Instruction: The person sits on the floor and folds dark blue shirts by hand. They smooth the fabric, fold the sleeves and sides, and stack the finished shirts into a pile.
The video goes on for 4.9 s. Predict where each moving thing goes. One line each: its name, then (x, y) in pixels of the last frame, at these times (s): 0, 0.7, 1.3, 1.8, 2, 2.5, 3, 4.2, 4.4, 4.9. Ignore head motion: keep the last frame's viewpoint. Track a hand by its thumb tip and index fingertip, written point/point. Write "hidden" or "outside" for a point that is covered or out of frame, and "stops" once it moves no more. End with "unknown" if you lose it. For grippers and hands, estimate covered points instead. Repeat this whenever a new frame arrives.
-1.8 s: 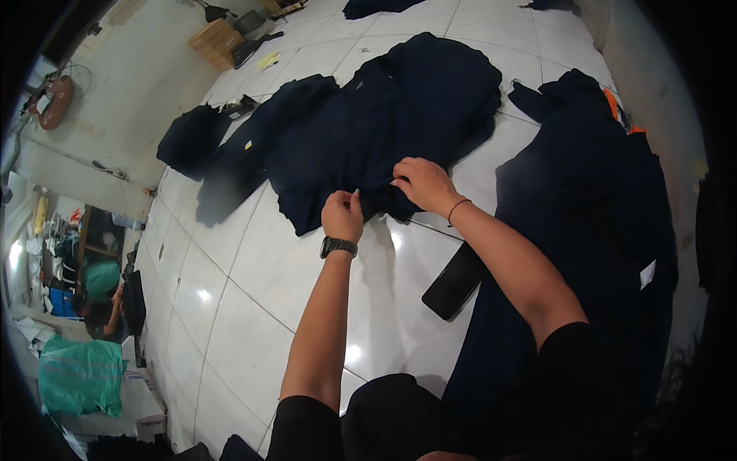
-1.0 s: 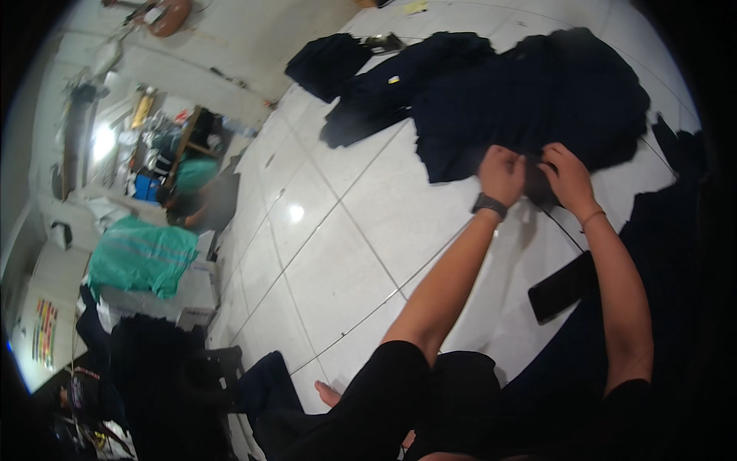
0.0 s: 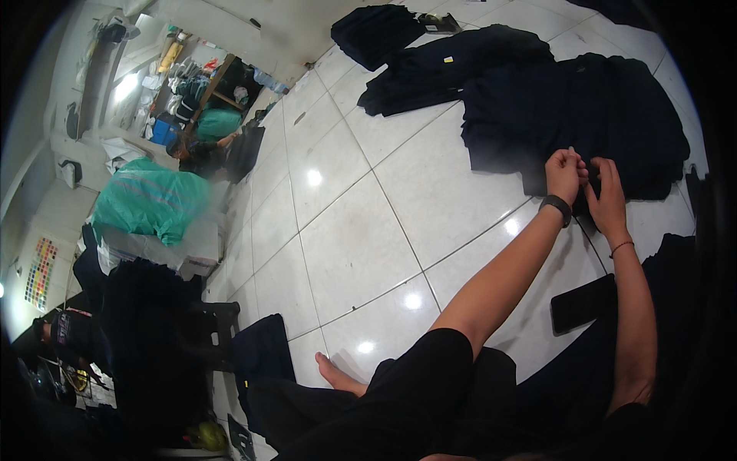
bunch of dark blue shirts: (585, 124) (587, 127) (596, 130) (583, 129) (583, 129) (583, 129) (582, 127) (408, 206) (319, 336) (288, 369)
left hand: (571, 144)/(577, 155) (590, 154)/(593, 167) (593, 143)/(595, 154) (417, 286)/(407, 291) (306, 340)/(306, 335) (322, 352)/(319, 346) (328, 357)/(320, 349) (251, 397)/(216, 374) (309, 394)/(243, 375) (213, 419)/(205, 411)
right hand: (593, 179)/(592, 160) (603, 188)/(601, 167) (613, 182)/(611, 173) (615, 161)/(627, 150) (607, 176)/(629, 167) (570, 45)/(561, 37) (601, 175)/(606, 190) (249, 266)/(285, 248) (252, 382)/(274, 378) (356, 376)/(335, 358)

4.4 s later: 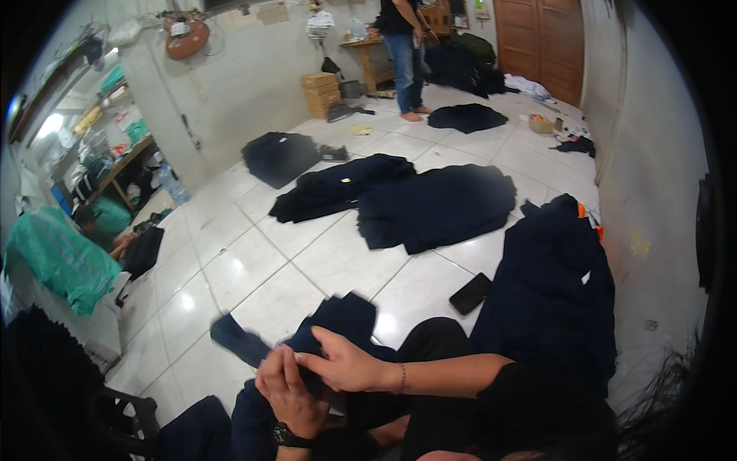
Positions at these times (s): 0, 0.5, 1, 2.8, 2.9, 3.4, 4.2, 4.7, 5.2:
bunch of dark blue shirts: (317, 340) (275, 406) (275, 396) (284, 341) (316, 358) (312, 369) (318, 367) (336, 369) (332, 368)
left hand: (330, 382)/(290, 350) (232, 454)/(219, 446) (159, 405)/(159, 400) (239, 384)/(239, 393) (276, 411)/(266, 417) (275, 423)/(272, 418) (272, 386)/(269, 377) (279, 388)/(259, 372) (262, 366)/(253, 357)
right hand: (296, 360)/(310, 358) (340, 393)/(321, 377) (357, 288)/(355, 280) (379, 297)/(368, 289) (394, 330)/(386, 318) (395, 332)/(390, 319) (347, 320)/(356, 310) (365, 300)/(365, 292) (361, 296)/(361, 293)

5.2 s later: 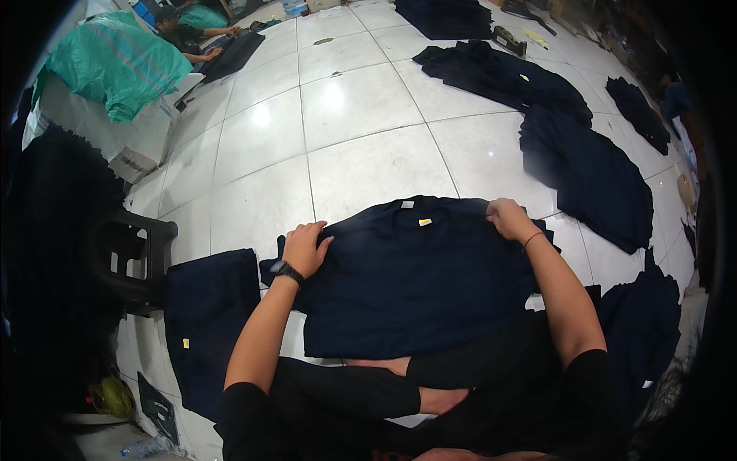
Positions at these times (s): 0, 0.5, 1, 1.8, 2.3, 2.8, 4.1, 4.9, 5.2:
left hand: (329, 240)/(323, 224) (338, 232)/(336, 229) (309, 262)/(311, 256) (319, 247)/(317, 242) (336, 239)/(336, 236) (307, 257)/(307, 255) (300, 275)/(300, 269) (292, 272)/(292, 267) (290, 270)/(291, 266)
right hand: (490, 218)/(489, 213) (496, 224)/(495, 216) (503, 229)/(505, 220) (466, 202)/(468, 196) (475, 205)/(476, 198) (499, 227)/(496, 223) (513, 229)/(509, 222) (515, 228)/(516, 219) (512, 239)/(515, 227)

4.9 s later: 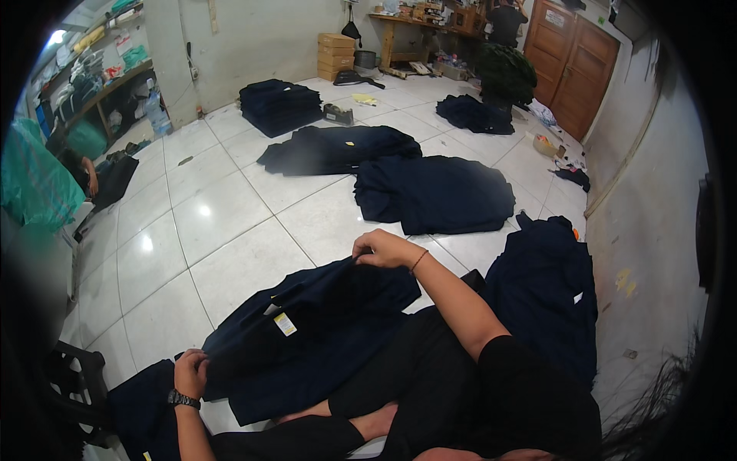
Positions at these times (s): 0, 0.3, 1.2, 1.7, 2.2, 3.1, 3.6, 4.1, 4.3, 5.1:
left hand: (206, 362)/(205, 358) (204, 360)/(204, 357) (207, 360)/(205, 357) (211, 365)/(211, 360) (215, 369)/(213, 364) (213, 358)/(210, 351) (212, 358)/(210, 351) (226, 365)/(224, 360) (227, 366)/(224, 362) (231, 323)/(229, 321)
right hand: (358, 264)/(357, 258) (360, 273)/(359, 263) (360, 272)/(359, 262) (371, 282)/(372, 275) (378, 280)/(377, 274) (371, 261)/(368, 256) (371, 271)/(369, 265) (372, 276)/(369, 271) (347, 265)/(344, 260) (356, 274)/(354, 270)

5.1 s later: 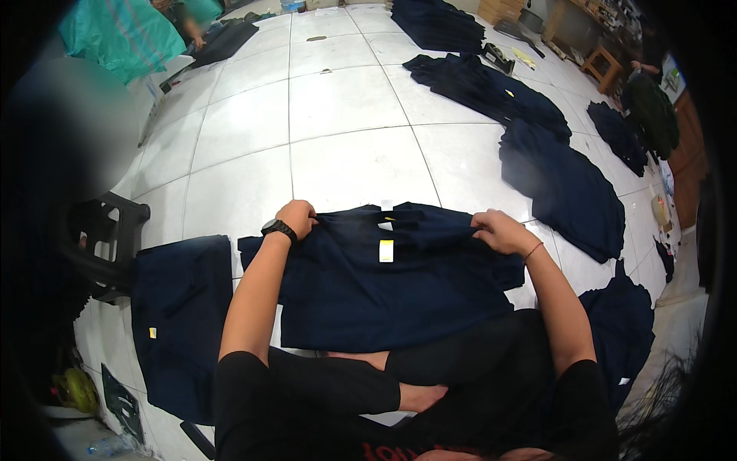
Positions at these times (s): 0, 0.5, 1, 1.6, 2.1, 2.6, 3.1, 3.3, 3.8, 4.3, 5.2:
left hand: (312, 222)/(311, 219) (284, 269)/(286, 262) (279, 265)/(281, 260) (321, 309)/(357, 301) (291, 282)/(300, 274) (275, 258)/(274, 252) (274, 264)/(277, 255) (276, 265)/(276, 255) (286, 270)/(286, 262) (298, 270)/(294, 263) (301, 264)/(300, 257)
right hand: (478, 233)/(477, 226) (491, 218)/(489, 211) (491, 230)/(488, 225) (489, 227)/(485, 222) (492, 230)/(489, 225) (504, 237)/(501, 228) (504, 238)/(500, 229) (501, 242)/(498, 231) (491, 249)/(489, 240) (456, 218)/(453, 212) (484, 231)/(480, 225)

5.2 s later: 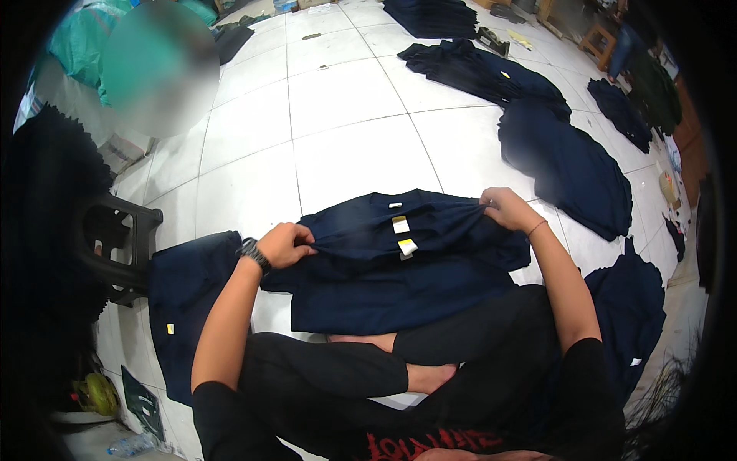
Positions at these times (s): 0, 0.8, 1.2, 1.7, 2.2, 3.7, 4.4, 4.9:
left hand: (310, 252)/(309, 246) (309, 265)/(313, 258) (321, 280)/(350, 270) (327, 279)/(355, 268) (296, 249)/(299, 241) (291, 247)/(289, 239) (286, 252)/(280, 248) (295, 254)/(294, 243)
right hand: (487, 211)/(484, 205) (492, 205)/(488, 198) (492, 204)/(482, 198) (492, 204)/(485, 198) (505, 207)/(500, 199) (509, 223)/(507, 213) (507, 223)/(507, 216) (503, 219)/(500, 208)

